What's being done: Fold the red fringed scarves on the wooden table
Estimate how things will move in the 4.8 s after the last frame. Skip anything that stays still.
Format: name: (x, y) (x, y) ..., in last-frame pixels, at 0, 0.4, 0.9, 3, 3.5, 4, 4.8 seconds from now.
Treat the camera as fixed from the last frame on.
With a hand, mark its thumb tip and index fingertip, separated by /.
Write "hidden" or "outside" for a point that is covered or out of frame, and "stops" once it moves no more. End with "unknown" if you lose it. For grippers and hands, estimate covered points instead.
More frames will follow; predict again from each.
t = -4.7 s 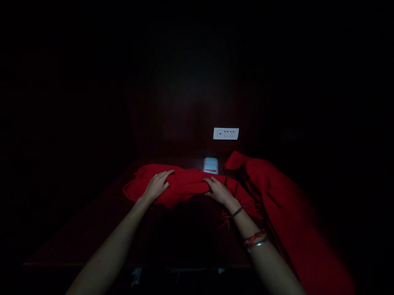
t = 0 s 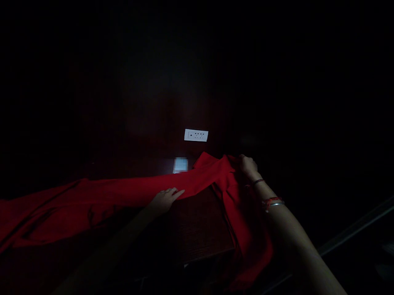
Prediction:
red fringed scarf: (105, 197) (109, 193) (110, 196) (118, 197) (121, 212) (125, 202) (120, 204)
left hand: (170, 201)/(182, 192) (145, 181)/(153, 173) (148, 181)/(151, 173) (83, 206)/(101, 203) (143, 190)/(147, 189) (198, 183)/(198, 177) (204, 181)/(204, 177)
right hand: (240, 161)/(239, 158) (238, 147)/(236, 147) (223, 171)/(219, 168) (255, 174)/(252, 175) (235, 174)/(233, 171) unknown

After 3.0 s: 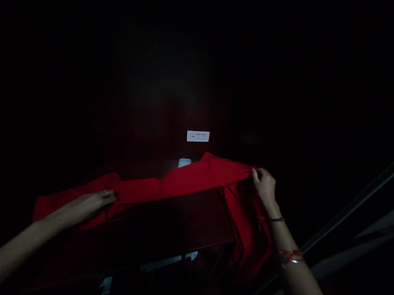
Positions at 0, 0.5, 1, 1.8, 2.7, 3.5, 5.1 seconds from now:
red fringed scarf: (129, 193) (132, 206) (135, 199) (131, 199) (137, 211) (128, 185) (136, 197)
left hand: (100, 202)/(115, 199) (151, 188)/(154, 187) (201, 181)/(201, 175) (206, 178)/(205, 174) (175, 181)/(167, 175) (141, 150)/(140, 148) (141, 172)/(138, 174)
right hand: (254, 169)/(251, 171) (235, 170)/(233, 168) unknown

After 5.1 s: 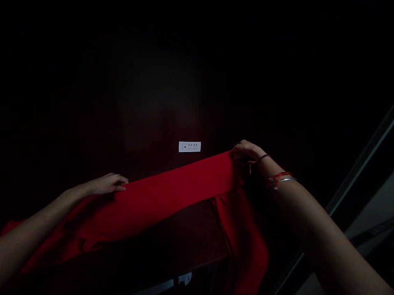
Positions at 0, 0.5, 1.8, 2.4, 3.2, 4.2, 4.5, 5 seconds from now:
red fringed scarf: (120, 213) (121, 203) (120, 210) (122, 210) (121, 212) (124, 211) (131, 207) (132, 209)
left hand: (128, 186)/(125, 188) (135, 174)/(138, 174) (176, 205)/(168, 193) (177, 205)/(170, 194) (177, 203)/(171, 192) (167, 202)/(164, 195) (167, 200)/(163, 194) (120, 214)/(125, 202)
right hand: (233, 150)/(232, 151) (241, 154)/(239, 155) (213, 182)/(217, 172) (211, 185)/(210, 176) (211, 179)/(216, 171) (171, 200)/(172, 192) (177, 194)/(180, 187) (161, 207)/(164, 198)

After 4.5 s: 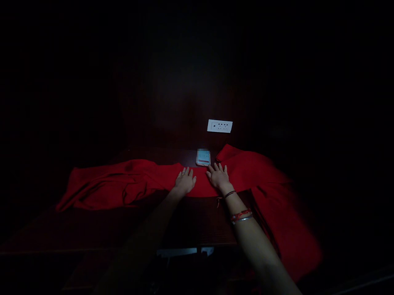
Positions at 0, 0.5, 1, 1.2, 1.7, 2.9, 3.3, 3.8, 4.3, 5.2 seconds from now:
red fringed scarf: (163, 177) (164, 179) (167, 176) (169, 173) (166, 178) (168, 177) (168, 176) (167, 177) (172, 177) (174, 178)
left hand: (195, 177)/(191, 170) (155, 181)/(158, 171) (157, 179)/(162, 177) (162, 173)/(161, 171) (183, 176)/(184, 171) (187, 178)/(186, 181) (187, 178)/(184, 180) (188, 179)/(186, 180) (174, 177)/(172, 175) (177, 176)/(174, 179)
right hand: (206, 172)/(208, 165) (190, 182)/(192, 174) (171, 198)/(172, 186) (183, 185)/(181, 178) (192, 180)/(192, 174) (193, 182)/(193, 182) (192, 184)/(192, 180) (192, 181)/(193, 181) (192, 180)/(193, 183) (184, 180)/(184, 182)

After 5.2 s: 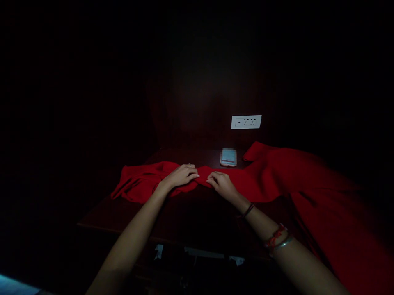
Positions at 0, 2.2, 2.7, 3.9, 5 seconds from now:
red fringed scarf: (197, 177) (183, 181) (181, 154) (184, 185) (182, 183)
right hand: (207, 180)/(207, 182) (216, 171)/(216, 174) (216, 171)/(215, 172) (211, 194)/(213, 182) (289, 168)/(285, 155)

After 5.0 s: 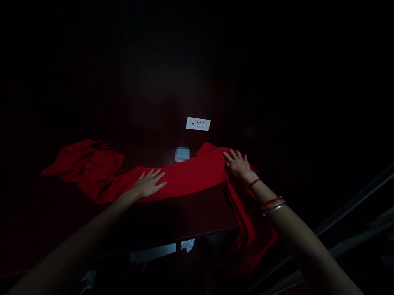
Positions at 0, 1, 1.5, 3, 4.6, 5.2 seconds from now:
red fringed scarf: (129, 184) (130, 186) (132, 185) (177, 165) (143, 177) (146, 180)
left hand: (166, 184)/(164, 173) (183, 161)/(184, 162) (189, 163)/(189, 163) (172, 176)/(174, 161) unknown
right hand: (227, 162)/(225, 152) (208, 181)/(201, 177) (204, 180)/(205, 181) (209, 162)/(204, 159) (195, 174)/(190, 171) (189, 178)/(187, 175)

